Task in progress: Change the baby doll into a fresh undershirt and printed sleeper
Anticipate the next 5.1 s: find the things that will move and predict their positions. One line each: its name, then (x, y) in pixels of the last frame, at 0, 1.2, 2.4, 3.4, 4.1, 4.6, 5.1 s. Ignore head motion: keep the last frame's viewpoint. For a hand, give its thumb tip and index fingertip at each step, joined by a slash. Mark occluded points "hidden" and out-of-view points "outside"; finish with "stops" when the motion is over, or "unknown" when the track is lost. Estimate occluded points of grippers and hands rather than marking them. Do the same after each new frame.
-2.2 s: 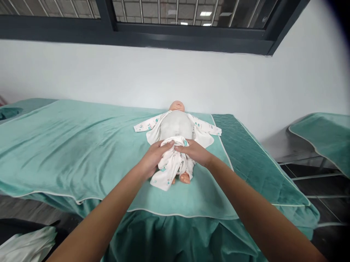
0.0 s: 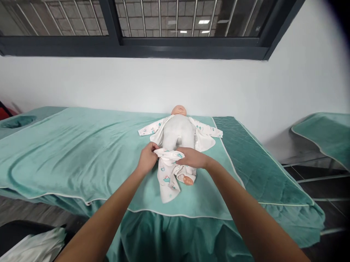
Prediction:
white printed baby pants: (174, 171) (176, 159) (176, 166) (180, 150) (187, 148) (183, 147) (177, 147)
baby doll: (179, 135) (179, 135) (179, 135) (179, 135) (182, 130) (181, 128) (177, 128)
left hand: (158, 155)/(159, 151) (163, 153)/(163, 149) (172, 149)/(171, 149) (171, 120)/(169, 121) (169, 132)/(166, 136) (170, 130)/(169, 129) (165, 127)/(162, 128)
right hand: (178, 162)/(176, 158) (181, 145)/(178, 142) (180, 157)/(184, 154) (188, 121)/(191, 126) (195, 121)/(197, 126) (192, 123)/(194, 130) (190, 126)/(193, 132)

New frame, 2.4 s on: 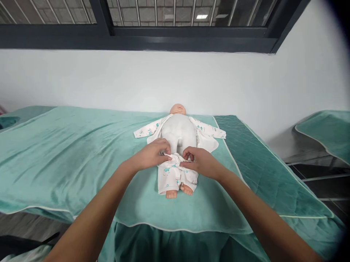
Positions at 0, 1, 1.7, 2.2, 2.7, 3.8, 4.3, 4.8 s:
white printed baby pants: (177, 175) (180, 155) (188, 152) (184, 151) (176, 151) (173, 156) stops
baby doll: (179, 136) (179, 136) (182, 131) (181, 129) (177, 129) (174, 131) stops
left hand: (171, 156)/(170, 155) (170, 121)/(167, 121) (167, 134)/(164, 139) (168, 132)/(168, 131) (163, 128)/(159, 129) (161, 124)/(160, 126) (165, 124)/(166, 123) (165, 130)/(164, 131)
right hand: (181, 164)/(185, 160) (189, 122)/(192, 127) (196, 121)/(198, 126) (193, 123)/(195, 131) (191, 126)/(194, 133) (187, 132)/(185, 128) (189, 131)/(187, 126) (186, 130)/(185, 132)

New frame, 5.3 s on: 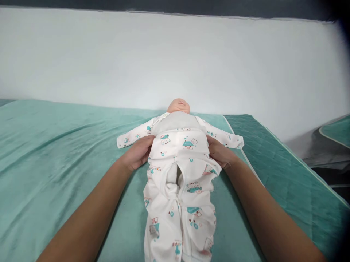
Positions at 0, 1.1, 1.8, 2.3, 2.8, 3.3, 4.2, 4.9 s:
white printed baby pants: (180, 189) (185, 188) (189, 190) (187, 190) (183, 183) (181, 167) (181, 172) (181, 174)
baby doll: (179, 147) (181, 147) (183, 149) (181, 149) (181, 149) (181, 149) (181, 149) (182, 155)
left hand: (162, 140)/(166, 140) (163, 154)/(168, 138) (160, 145)/(162, 147) (167, 143)/(169, 139) (168, 124)/(164, 127) (170, 121)/(166, 127) (162, 125)/(165, 121) (160, 175)/(166, 162)
right hand: (197, 153)/(190, 136) (194, 145)/(193, 139) (194, 144)/(194, 138) (201, 139)/(199, 135) (192, 129)/(195, 131) (190, 121)/(191, 123) (194, 123)/(189, 119) (202, 179)/(195, 167)

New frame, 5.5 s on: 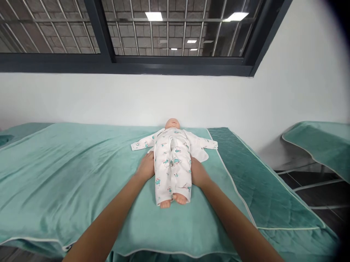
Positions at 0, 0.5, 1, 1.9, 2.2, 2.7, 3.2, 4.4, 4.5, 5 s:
white printed baby pants: (173, 164) (173, 168) (171, 168) (171, 168) (170, 170) (171, 174) stops
white printed button-up baby top: (192, 143) (192, 143) (192, 143) (192, 143) (192, 143) (192, 143) (192, 147) (174, 152) stops
left hand: (161, 162)/(162, 155) (149, 170)/(152, 169) (158, 191)/(155, 199) (170, 206)/(176, 196) (173, 211)/(176, 207) (142, 163)/(141, 160) (147, 149)/(146, 151) (169, 132)/(168, 133) (167, 131)/(167, 133) (168, 127)/(169, 127)
right hand: (182, 169)/(181, 160) (196, 173)/(191, 173) (172, 205)/(171, 198) (187, 203)/(184, 199) (186, 210)/(186, 210) (208, 167)/(212, 164) (202, 148)/(205, 152) (177, 131)/(181, 136) (178, 131)/(180, 135) (176, 129)/(175, 132)

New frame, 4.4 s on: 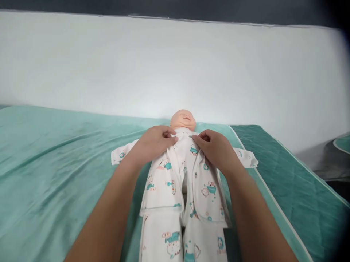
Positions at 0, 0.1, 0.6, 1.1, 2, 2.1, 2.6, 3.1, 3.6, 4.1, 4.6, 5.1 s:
left hand: (178, 139)/(175, 138) (175, 136)/(174, 137) (177, 127)/(178, 126) (182, 131)/(184, 128) (187, 129)/(183, 133) (188, 129)/(183, 133) (183, 135)/(183, 130) (181, 134)/(187, 131) (182, 129)/(180, 134) (184, 143)/(178, 147) (188, 144)/(185, 144) (191, 145)/(184, 149)
right hand: (194, 136)/(199, 144) (195, 136)/(197, 143) (192, 134)/(189, 136) (193, 133)/(187, 131) (189, 137)/(185, 132) (189, 138)/(184, 131) (187, 139)/(187, 133) (194, 137)/(187, 136) (193, 139)/(183, 134) (192, 150)/(199, 159) (192, 143)/(192, 151) (190, 148)/(188, 147)

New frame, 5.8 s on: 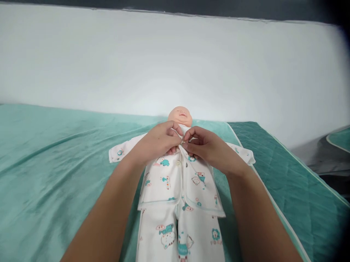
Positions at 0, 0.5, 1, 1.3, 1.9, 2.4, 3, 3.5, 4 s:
white printed button-up baby top: (181, 167) (182, 168) (183, 168) (182, 168) (182, 168) (182, 168) (181, 167) (182, 164) (180, 158)
left hand: (180, 143)/(181, 139) (179, 169)/(176, 170) (185, 170)/(178, 169) (184, 168)/(179, 167) (182, 168)/(178, 168) (182, 171)/(177, 171) (177, 174)/(178, 168) (166, 159)/(168, 154) (114, 172)/(112, 153)
right hand: (185, 144)/(185, 145) (190, 172)/(206, 175) (195, 169)/(207, 175) (186, 167)/(195, 174) (183, 169)/(190, 180) (185, 168)/(184, 168) (184, 172)/(182, 165) (197, 139)/(193, 134) (238, 185)/(241, 163)

